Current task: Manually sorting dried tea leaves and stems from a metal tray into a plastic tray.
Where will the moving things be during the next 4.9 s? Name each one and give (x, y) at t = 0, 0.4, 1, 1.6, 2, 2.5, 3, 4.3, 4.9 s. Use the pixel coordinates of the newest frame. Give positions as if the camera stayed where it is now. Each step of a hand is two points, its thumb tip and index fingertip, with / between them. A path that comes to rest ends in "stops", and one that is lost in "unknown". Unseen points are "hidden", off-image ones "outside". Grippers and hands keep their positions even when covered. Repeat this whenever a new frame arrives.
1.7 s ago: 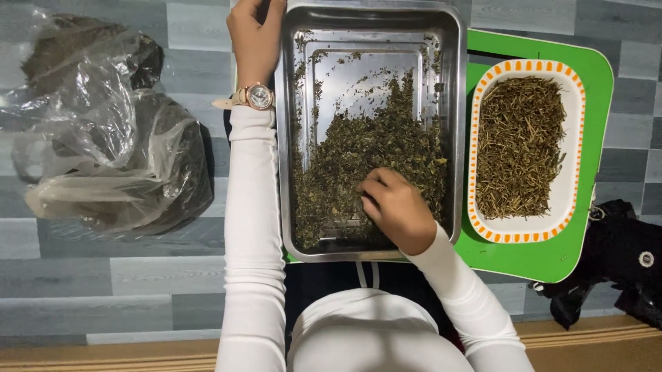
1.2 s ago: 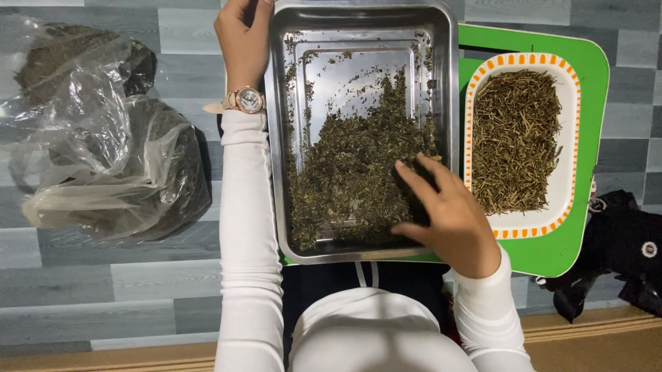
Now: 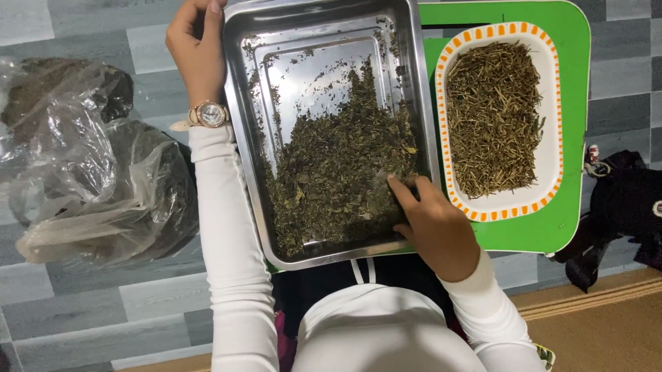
left hand: (213, 2)/(223, 10) (211, 4)/(223, 4) (212, 2)/(222, 15) (212, 3)/(223, 4) (214, 2)/(226, 3) (213, 3)/(224, 4) (214, 5)/(226, 5) outside outside
right hand: (403, 229)/(392, 182) (387, 216)/(379, 203) (382, 227)/(378, 180) (327, 199)/(319, 166) (318, 243)/(283, 179) (359, 175)/(342, 156) (377, 187)/(359, 161) (351, 128)/(347, 74) (328, 229)/(297, 175)

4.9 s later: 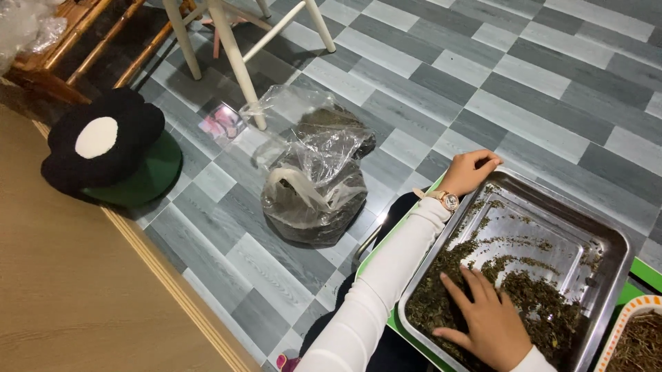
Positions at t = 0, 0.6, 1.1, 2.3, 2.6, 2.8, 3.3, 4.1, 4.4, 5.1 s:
pile of dried tea leaves: (488, 312) (491, 311) (479, 330) (484, 316) (482, 315) (483, 312) (473, 314) (486, 307) stops
left hand: (499, 162)/(501, 165) (499, 163)/(502, 164) (487, 169)/(489, 167) (490, 161)/(475, 170) (488, 161)/(472, 170) (487, 161)/(474, 169) (488, 160)/(477, 169) (492, 160)/(489, 167) (491, 160)/(495, 164) (488, 161)/(478, 170)
right hand: (433, 329)/(444, 273) (477, 323)/(467, 301) (525, 347)/(518, 329) outside/(523, 319) (529, 365)/(511, 311) (492, 341)/(487, 306) outside/(524, 343) (513, 329)/(516, 320) (527, 341)/(526, 331) (492, 314)/(491, 308)

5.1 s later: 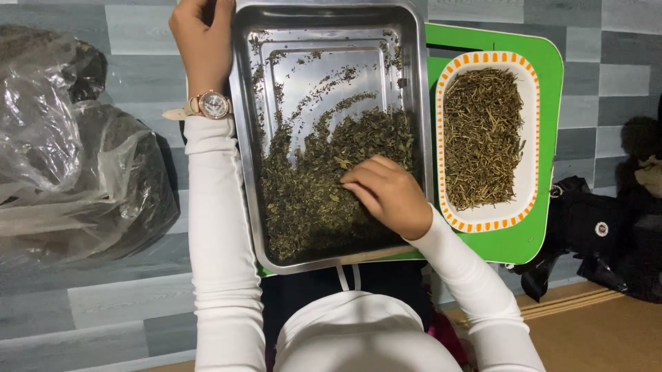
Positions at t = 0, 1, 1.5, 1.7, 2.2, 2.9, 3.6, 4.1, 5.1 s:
left hand: outside/(228, 15) outside/(224, 18) outside/(224, 16) outside/(221, 18) outside/(218, 19) outside/(214, 22) outside/(212, 21) outside/(225, 6) outside/(204, 26)
right hand: (346, 187)/(342, 181) (353, 184)/(347, 177) (365, 191)/(373, 184) (368, 190)/(378, 188) (449, 163)/(452, 158) (358, 199)/(359, 193) (408, 188)/(413, 186) (333, 196)/(333, 191) (394, 179)/(394, 179)

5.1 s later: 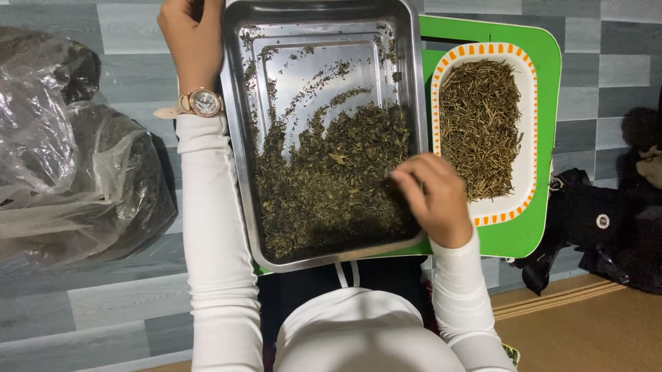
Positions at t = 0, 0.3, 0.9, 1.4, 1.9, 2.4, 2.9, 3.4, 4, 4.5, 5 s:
left hand: outside/(199, 21) outside/(206, 18) outside/(211, 13) outside/(198, 23) stops
right hand: (395, 173)/(395, 174) (451, 152)/(459, 164) (330, 215)/(319, 197) (355, 179)/(351, 160) (321, 198)/(322, 191) (360, 185)/(357, 174) (361, 183)/(361, 178) (350, 185)/(345, 177) (366, 181)/(370, 183) (372, 183)/(374, 189) (364, 185)/(369, 190)

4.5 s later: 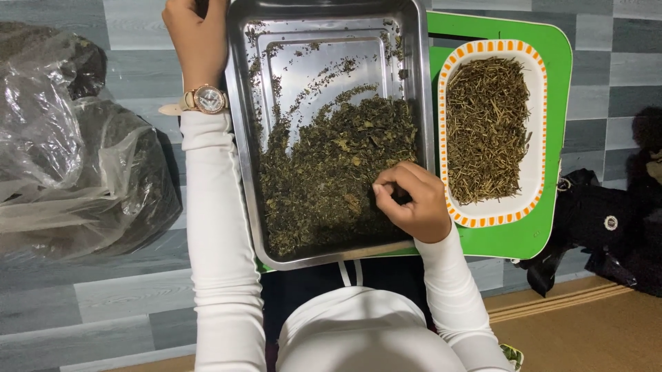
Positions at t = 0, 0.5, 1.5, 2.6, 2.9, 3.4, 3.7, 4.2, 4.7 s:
right hand: (376, 182)/(378, 187) (369, 183)/(373, 188) (362, 189)/(358, 176) (317, 210)/(314, 207) (378, 185)/(365, 172) (331, 201)/(329, 196) (334, 195)/(341, 194) (405, 178)/(403, 187) (468, 151)/(481, 143)

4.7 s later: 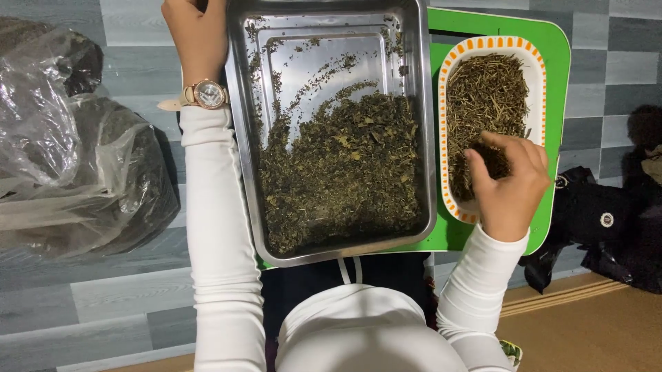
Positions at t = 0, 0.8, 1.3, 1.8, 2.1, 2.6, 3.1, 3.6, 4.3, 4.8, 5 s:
right hand: (468, 147)/(482, 138) (364, 202)/(362, 201) (357, 202)/(368, 203) (474, 147)/(491, 130) (354, 211)/(358, 207) (351, 198)/(357, 200) (340, 210)/(345, 208) (478, 147)/(490, 139) (312, 200)/(295, 198) (335, 191)/(335, 195) (306, 199)/(309, 201)

